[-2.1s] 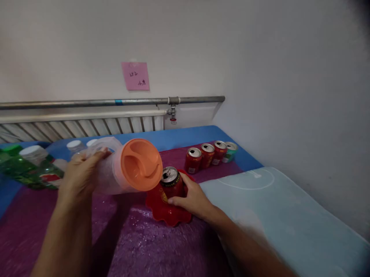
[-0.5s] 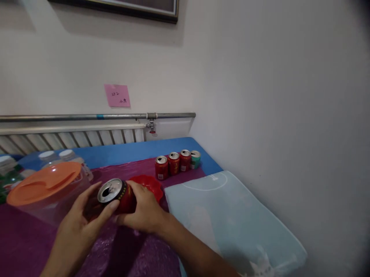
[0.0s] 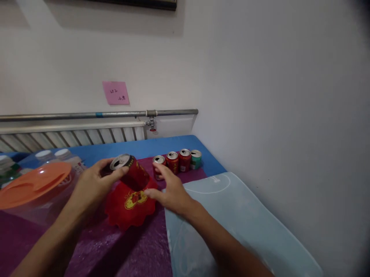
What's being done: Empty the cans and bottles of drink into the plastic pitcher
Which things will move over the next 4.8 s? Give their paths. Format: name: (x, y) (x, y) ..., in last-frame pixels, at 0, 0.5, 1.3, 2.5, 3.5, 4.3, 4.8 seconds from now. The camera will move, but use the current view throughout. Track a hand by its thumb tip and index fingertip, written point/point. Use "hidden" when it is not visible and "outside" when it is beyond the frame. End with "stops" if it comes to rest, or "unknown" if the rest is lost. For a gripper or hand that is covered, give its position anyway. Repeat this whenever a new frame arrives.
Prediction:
red drink can with black rim: (131, 172) (139, 162) (145, 165) stops
clear plastic bottle with patterned white label: (72, 163) (72, 163) (72, 163) (72, 163) (72, 163) (71, 159) (33, 133)
white bottle cap: (62, 153) (62, 153) (62, 153) (62, 153) (62, 153) (21, 139) outside
left hand: (126, 166)/(121, 162) (139, 154)/(134, 155) (150, 160)/(147, 158) (107, 233)/(109, 226) outside (71, 155)/(69, 149) outside
right hand: (144, 193)/(150, 164) (170, 188)/(168, 174) (170, 190)/(166, 176) (162, 204)/(152, 199) unknown

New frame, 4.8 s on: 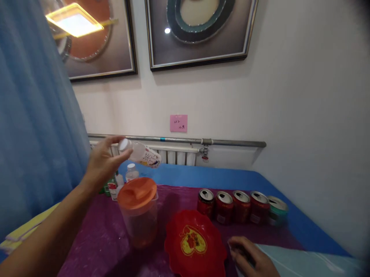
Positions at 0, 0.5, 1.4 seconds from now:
clear plastic bottle with patterned white label: (142, 155) (193, 238) (209, 225)
white bottle cap: (124, 145) (177, 230) outside
left hand: (131, 150)/(125, 142) (190, 246)/(177, 214) (134, 251)/(129, 249)
right hand: (231, 243)/(226, 237) (198, 263)/(192, 212) (206, 239)/(205, 205)

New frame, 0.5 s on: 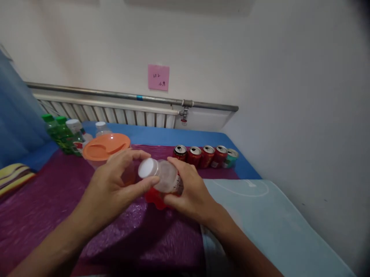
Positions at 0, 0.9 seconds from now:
clear plastic bottle with patterned white label: (165, 176) (180, 169)
white bottle cap: (148, 168) (148, 220)
left hand: (158, 177)/(150, 158) (112, 192)/(109, 192)
right hand: (167, 191)/(165, 157) (177, 177)/(179, 154)

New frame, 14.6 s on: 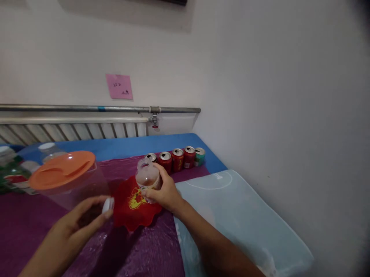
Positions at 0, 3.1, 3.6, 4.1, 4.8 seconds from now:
clear plastic bottle with patterned white label: (149, 179) (191, 141) stops
white bottle cap: (108, 206) (193, 131) stops
clear plastic bottle with white label and cap: (54, 153) (54, 153) (54, 156) (40, 125) (109, 186)
left hand: (108, 211)/(107, 201) (188, 130)/(183, 124) (60, 144)/(55, 139) (29, 114)/(17, 105) (96, 197)/(86, 183)
right hand: (140, 193)/(148, 163) (170, 189)/(161, 185) (169, 183)/(164, 177) (166, 179)/(161, 171) (129, 189)/(118, 168)

